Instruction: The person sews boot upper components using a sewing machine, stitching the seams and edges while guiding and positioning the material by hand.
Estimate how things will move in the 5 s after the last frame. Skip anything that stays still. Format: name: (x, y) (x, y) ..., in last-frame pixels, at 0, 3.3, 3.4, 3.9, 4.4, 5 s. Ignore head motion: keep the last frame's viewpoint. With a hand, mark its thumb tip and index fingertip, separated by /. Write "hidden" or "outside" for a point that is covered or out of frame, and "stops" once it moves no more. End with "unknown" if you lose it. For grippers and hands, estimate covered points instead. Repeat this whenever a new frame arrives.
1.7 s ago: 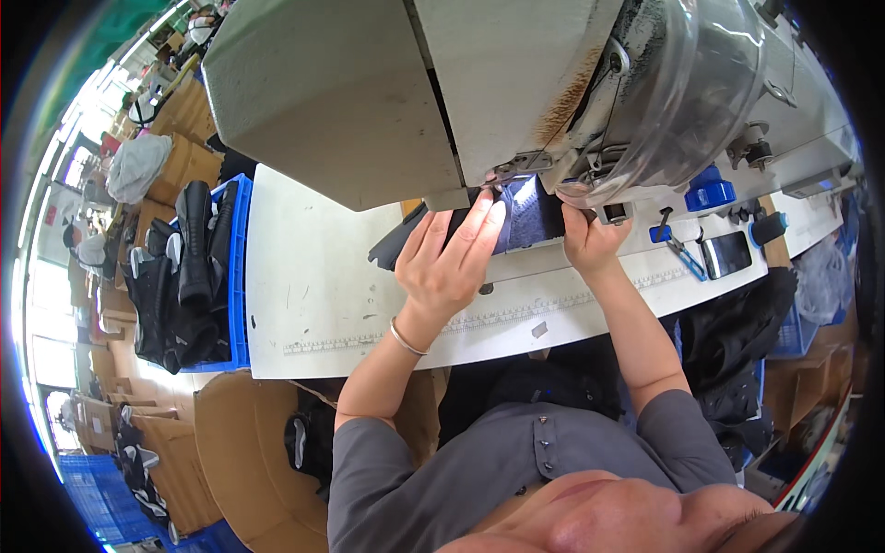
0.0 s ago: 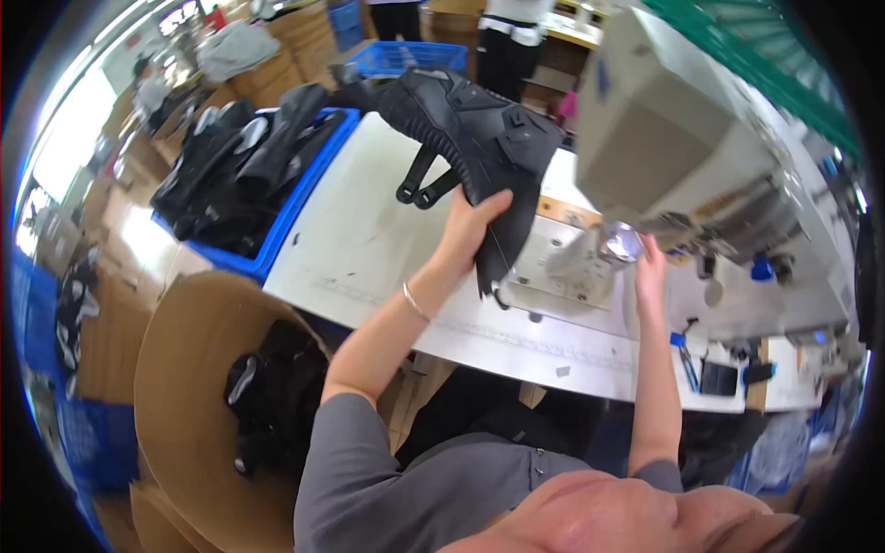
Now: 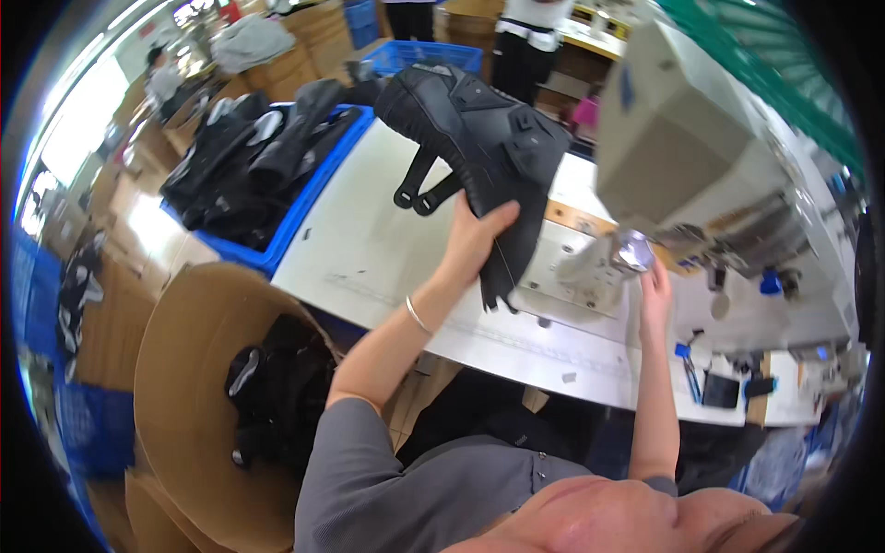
black boot upper with straps: hidden hidden (668, 428) (510, 372) (502, 369) (522, 376)
left hand: (515, 205)/(495, 186) (596, 471)/(629, 413) (581, 478)/(618, 405) (488, 387)/(456, 317) (489, 366)/(481, 305) (547, 338)/(538, 311)

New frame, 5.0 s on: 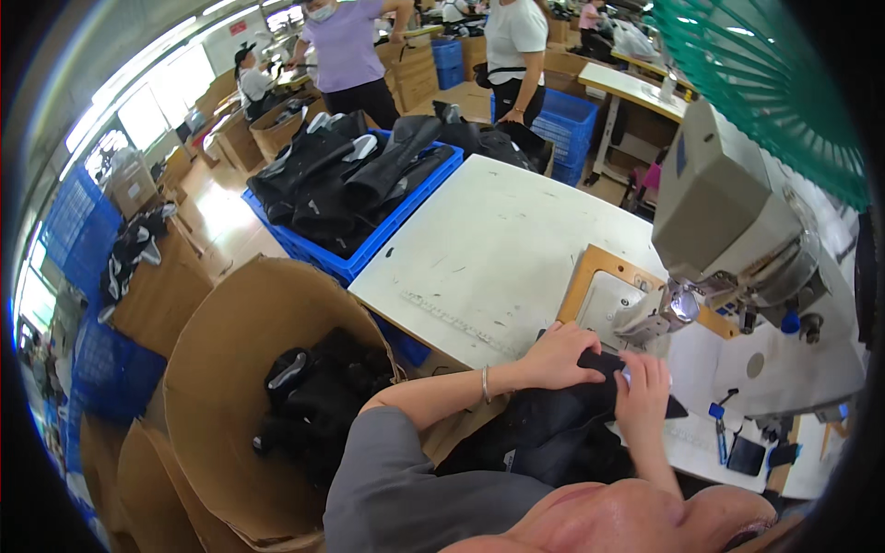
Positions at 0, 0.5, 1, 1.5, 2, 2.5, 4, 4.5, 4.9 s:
black boot upper with straps: (567, 412) (558, 414) (526, 429) (551, 422) (561, 432) (565, 424) (577, 359) (583, 352) (575, 349)
left hand: (596, 379)/(591, 355) (589, 350)/(582, 351) (576, 370)/(560, 363) (583, 378)/(568, 374) (578, 377)/(566, 371) (598, 365)/(592, 359) (656, 282)/(663, 265) (659, 260)/(672, 254) (653, 274)/(663, 255)
right hand: (618, 376)/(629, 356) (584, 383)/(609, 384) (540, 401)/(545, 398) (643, 404)/(636, 379) (650, 408)/(650, 375) (631, 405)/(639, 388) (687, 322)/(695, 313) (693, 323)/(701, 323) (690, 307)/(695, 299)

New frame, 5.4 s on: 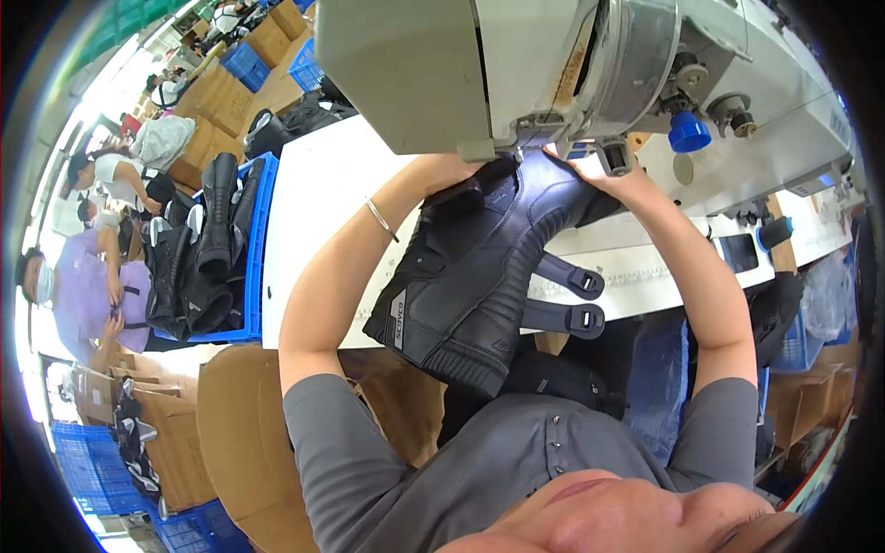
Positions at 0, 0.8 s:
left hand: (502, 147)/(507, 120) (496, 130)/(503, 115)
right hand: (561, 150)/(561, 134) (565, 228)/(531, 204)

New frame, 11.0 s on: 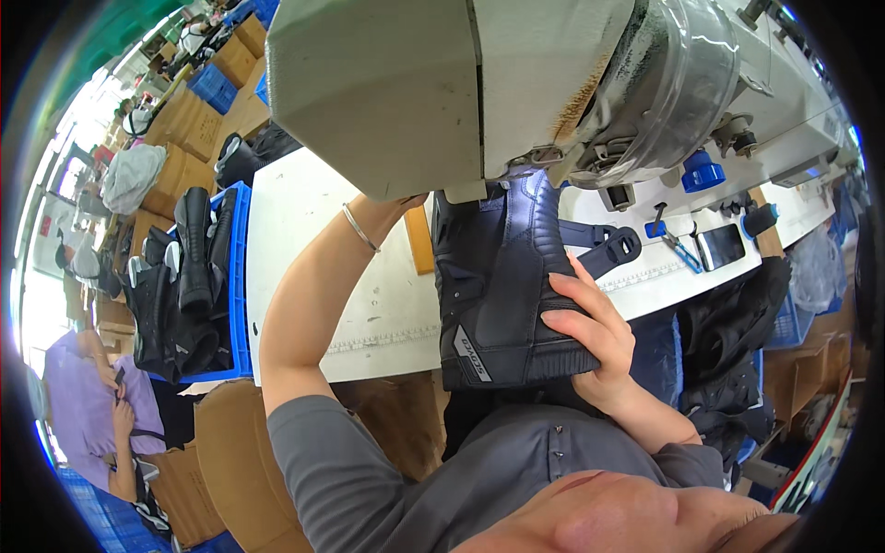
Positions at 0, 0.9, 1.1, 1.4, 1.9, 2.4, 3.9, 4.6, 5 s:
black boot upper with straps: (505, 288) (567, 273) (585, 243) (562, 225) (557, 225) (539, 219) (524, 215) stops
right hand: (545, 342)/(547, 314) (637, 257)/(627, 232) (714, 187)/(716, 157) (644, 219)/(631, 189) (647, 219)/(632, 194) (653, 170)/(645, 160) (563, 195)/(571, 165) (561, 195)/(573, 165) (556, 199)/(574, 166)

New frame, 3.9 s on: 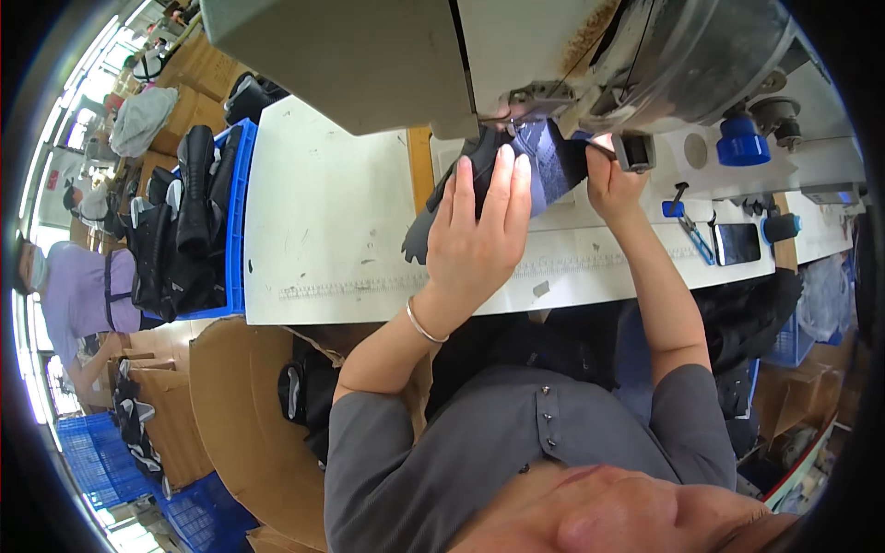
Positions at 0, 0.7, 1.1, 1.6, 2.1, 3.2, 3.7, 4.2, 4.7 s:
black boot upper with straps: (532, 169) (535, 164) (534, 166) (533, 164) (533, 165) (534, 158) (521, 153) (340, 100) (297, 201)
left hand: (506, 197)/(516, 162) (505, 193)/(518, 164) (503, 186)/(514, 160) (499, 182)/(514, 157) (497, 177)/(510, 157) (477, 158)/(488, 149) (485, 143)/(480, 131) (394, 146)/(387, 131) (374, 300)/(330, 261)
right hand: (579, 153)/(591, 124) (576, 152)/(593, 124) (570, 156)/(594, 126) (567, 160)/(591, 129) (561, 158)/(590, 132) (564, 146)/(585, 136) (573, 142)/(584, 135) (608, 138)/(603, 135) (404, 233)/(377, 236)

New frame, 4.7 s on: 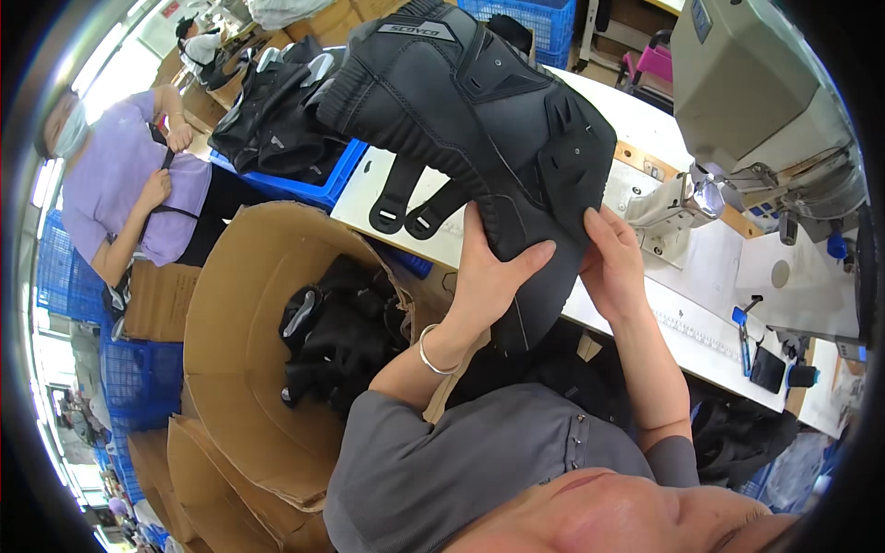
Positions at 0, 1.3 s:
black boot upper with straps: (491, 131) (307, 361)
left hand: (551, 246)/(510, 194) (596, 306)/(599, 289)
right hand: (600, 208)/(568, 198) (736, 373)/(743, 366)

